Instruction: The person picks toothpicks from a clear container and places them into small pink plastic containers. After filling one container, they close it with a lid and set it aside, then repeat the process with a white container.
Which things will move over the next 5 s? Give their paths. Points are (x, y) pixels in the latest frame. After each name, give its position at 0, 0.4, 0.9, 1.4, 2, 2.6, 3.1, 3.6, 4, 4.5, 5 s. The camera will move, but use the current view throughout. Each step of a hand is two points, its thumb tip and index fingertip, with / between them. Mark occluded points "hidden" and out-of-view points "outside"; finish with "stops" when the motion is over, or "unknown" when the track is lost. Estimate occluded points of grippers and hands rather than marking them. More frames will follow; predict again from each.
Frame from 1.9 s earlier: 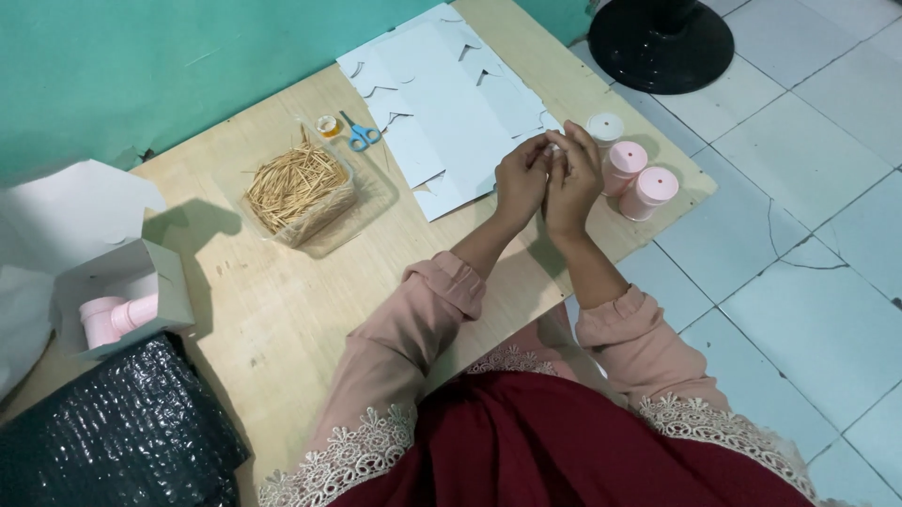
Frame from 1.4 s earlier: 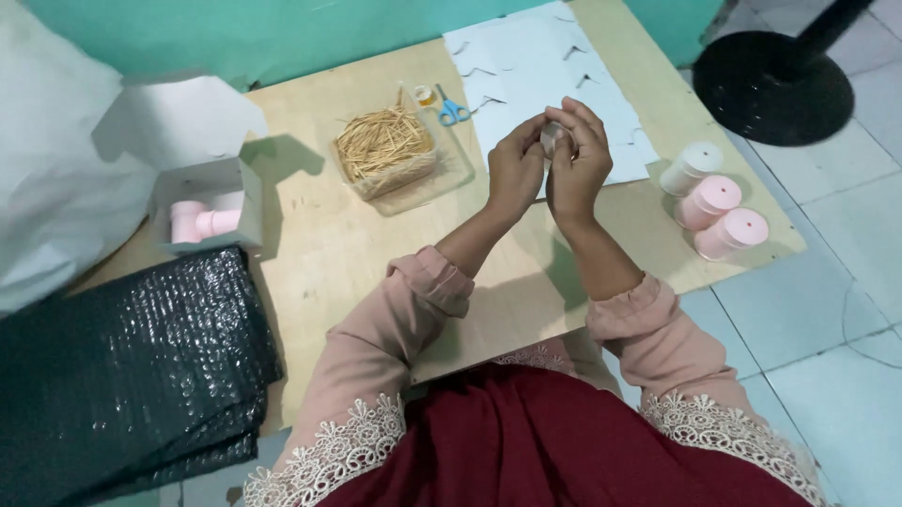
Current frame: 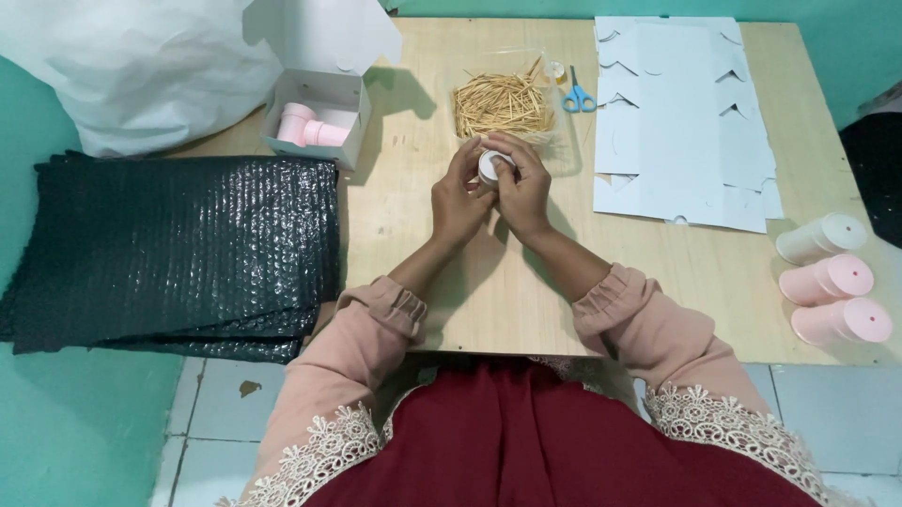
round white lid: (493, 165) (487, 160) (491, 163) (497, 172) (538, 190) stops
small bunch of toothpicks: hidden hidden hidden hidden hidden hidden hidden hidden (501, 106) (505, 89) (505, 86)
left hand: (496, 195)/(474, 140) (492, 197)/(467, 164) (495, 193)/(479, 160) (498, 207)/(492, 164) (497, 211)/(487, 161) (447, 194)/(457, 172) (480, 121)/(488, 110) (489, 118)/(487, 118) (491, 112)/(494, 106) (504, 88)/(489, 57) (505, 80)/(495, 53)
right hand: (494, 157)/(482, 142) (485, 160)/(491, 151) (476, 178)/(489, 159) (489, 189)/(484, 166) (527, 207)/(526, 179) (542, 182)/(544, 161) (524, 114)/(511, 108) (510, 121)/(507, 121) (511, 109)/(508, 108) (507, 95)/(508, 94) (509, 101)/(502, 97)

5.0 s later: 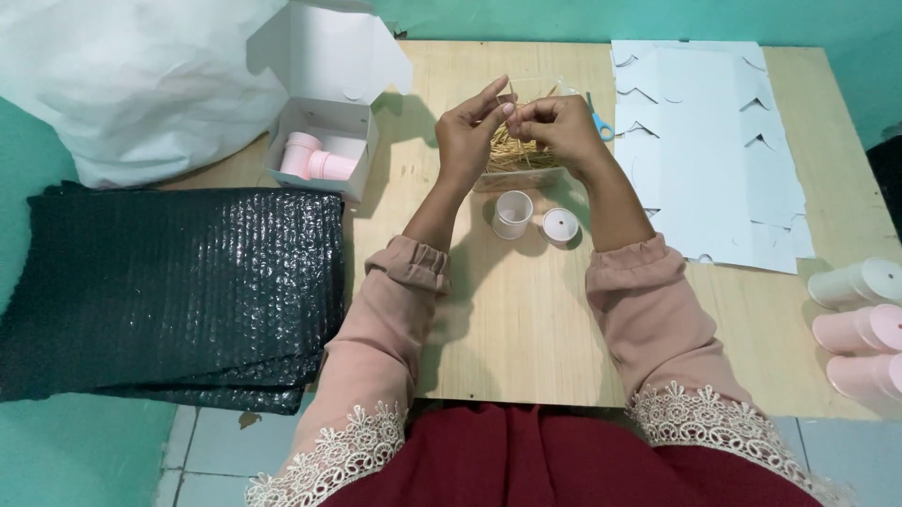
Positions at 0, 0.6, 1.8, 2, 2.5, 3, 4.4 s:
small bunch of toothpicks: (513, 113) (517, 114) (516, 193) (514, 195) (507, 207) stops
left hand: (513, 107)/(503, 78) (525, 105)/(490, 60) (516, 196)/(522, 165) (515, 195)/(523, 168) (473, 142)/(496, 143) (494, 127)/(487, 139) (496, 108)/(498, 109)
right hand: (517, 128)/(510, 124) (514, 128)/(512, 124) (518, 189)/(523, 180) (517, 188)/(519, 182) (518, 141)/(514, 132) (522, 132)/(509, 138) (518, 107)/(518, 98)

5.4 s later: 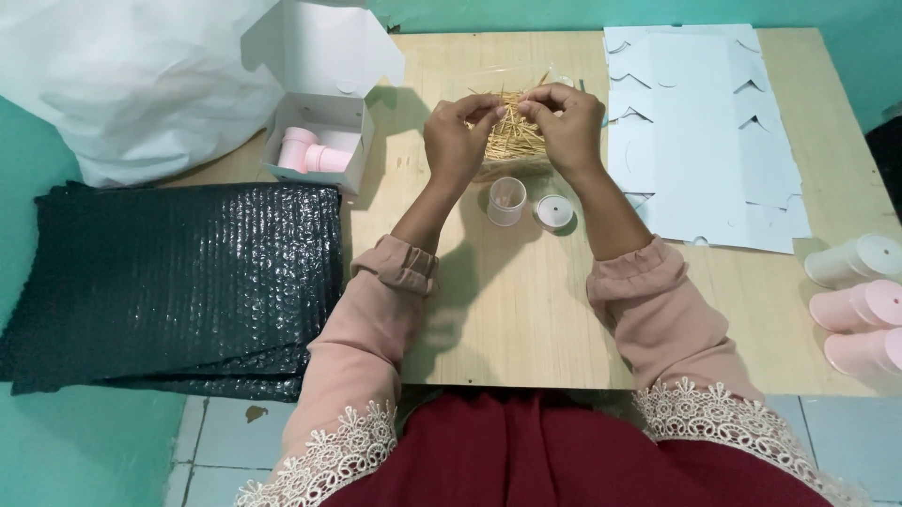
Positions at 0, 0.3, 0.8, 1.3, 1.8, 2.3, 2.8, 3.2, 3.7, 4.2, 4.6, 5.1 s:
small bunch of toothpicks: (512, 101) (510, 102) (514, 149) (510, 183) hidden hidden hidden hidden hidden hidden hidden hidden
small bunch of toothpicks: hidden hidden hidden hidden hidden hidden (506, 97) (507, 99) (508, 131) (507, 187) (506, 193) hidden
left hand: (503, 108)/(499, 103) (502, 107)/(492, 84) (520, 159)/(516, 142) (509, 190)/(506, 166) (484, 131)/(477, 132) (476, 114)/(487, 126) (505, 94)/(496, 91) (502, 87)/(503, 94) (510, 116)/(506, 118) (515, 172)/(511, 156) (508, 173)/(507, 159) (486, 120)/(479, 121)
right hand: (520, 104)/(520, 103) (520, 100)/(520, 99) (518, 142)/(523, 140) (508, 181)/(511, 170) (514, 136)/(515, 119) (517, 122)/(530, 134) (500, 96)/(508, 101) (503, 106)/(501, 98) (503, 134)/(505, 126) (504, 176)/(513, 173) (503, 182)/(511, 169) (519, 126)/(512, 111)

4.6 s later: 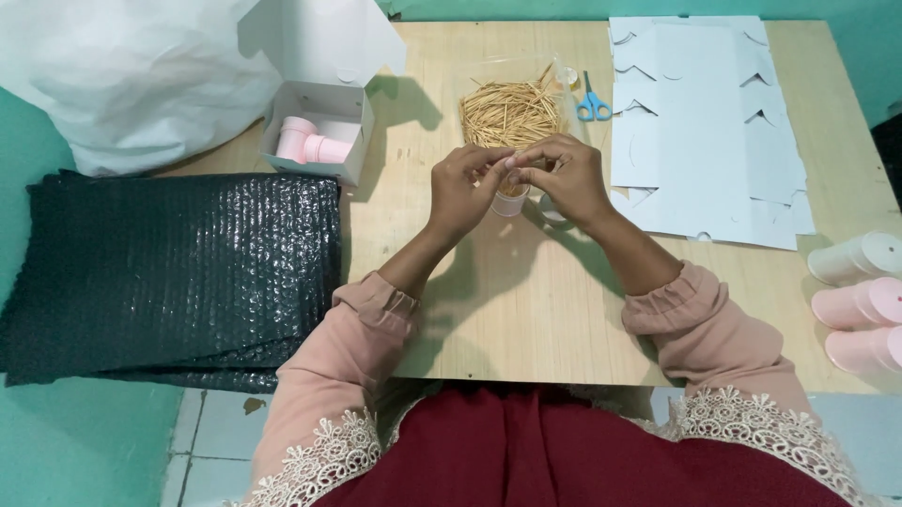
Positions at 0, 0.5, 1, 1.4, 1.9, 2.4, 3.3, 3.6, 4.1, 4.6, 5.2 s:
small bunch of toothpicks: hidden hidden hidden (505, 103) (517, 86) (518, 94) (527, 101) (522, 127) (516, 165) hidden hidden
left hand: (513, 164)/(512, 150) (490, 110)/(482, 112) (483, 109)/(483, 119) (492, 95)/(500, 84) (517, 100)/(507, 82) (523, 108)/(511, 112) (531, 109)/(507, 82) (529, 134)/(510, 101) (521, 174)/(515, 133) (478, 106)/(500, 94) (487, 105)/(495, 113)
right hand: (507, 173)/(515, 160) (523, 117)/(516, 102) (519, 115)/(511, 115) (516, 114)/(508, 117) (515, 78)/(515, 78) (518, 80)/(518, 81) (529, 90)/(532, 89) (524, 117)/(524, 111) (521, 159)/(519, 143) (524, 102)/(523, 96) (520, 107)/(514, 110)

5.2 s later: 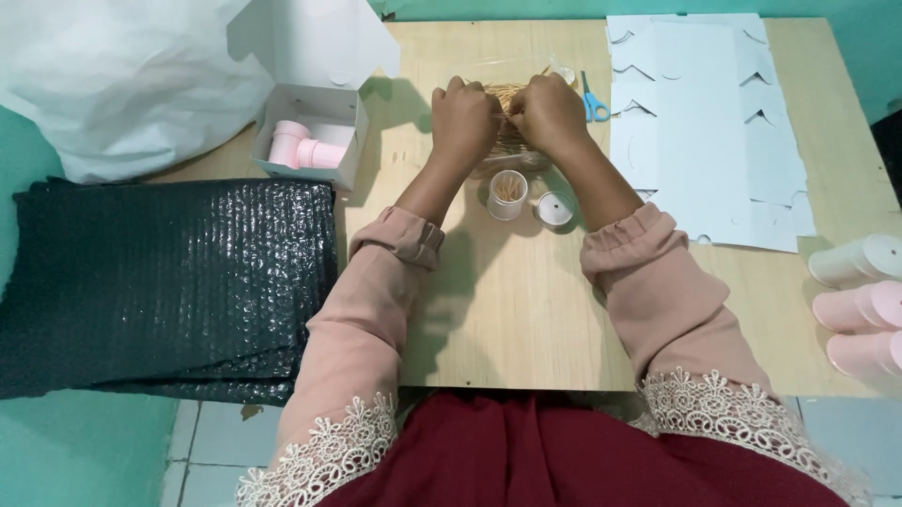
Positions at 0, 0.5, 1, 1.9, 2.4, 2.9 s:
small bunch of toothpicks: (505, 117) (515, 86) (514, 88) (515, 96) (511, 97) (517, 168)
left hand: (485, 114)/(493, 122) (505, 87)/(478, 52) (516, 86)/(515, 92) (517, 97)/(487, 52) (526, 98)/(489, 40) (529, 161)/(510, 95)
right hand: (519, 116)/(513, 120) (507, 99)/(514, 96) (507, 109)/(510, 94) (515, 114)/(519, 99) (514, 93)/(516, 70) (518, 150)/(518, 118)

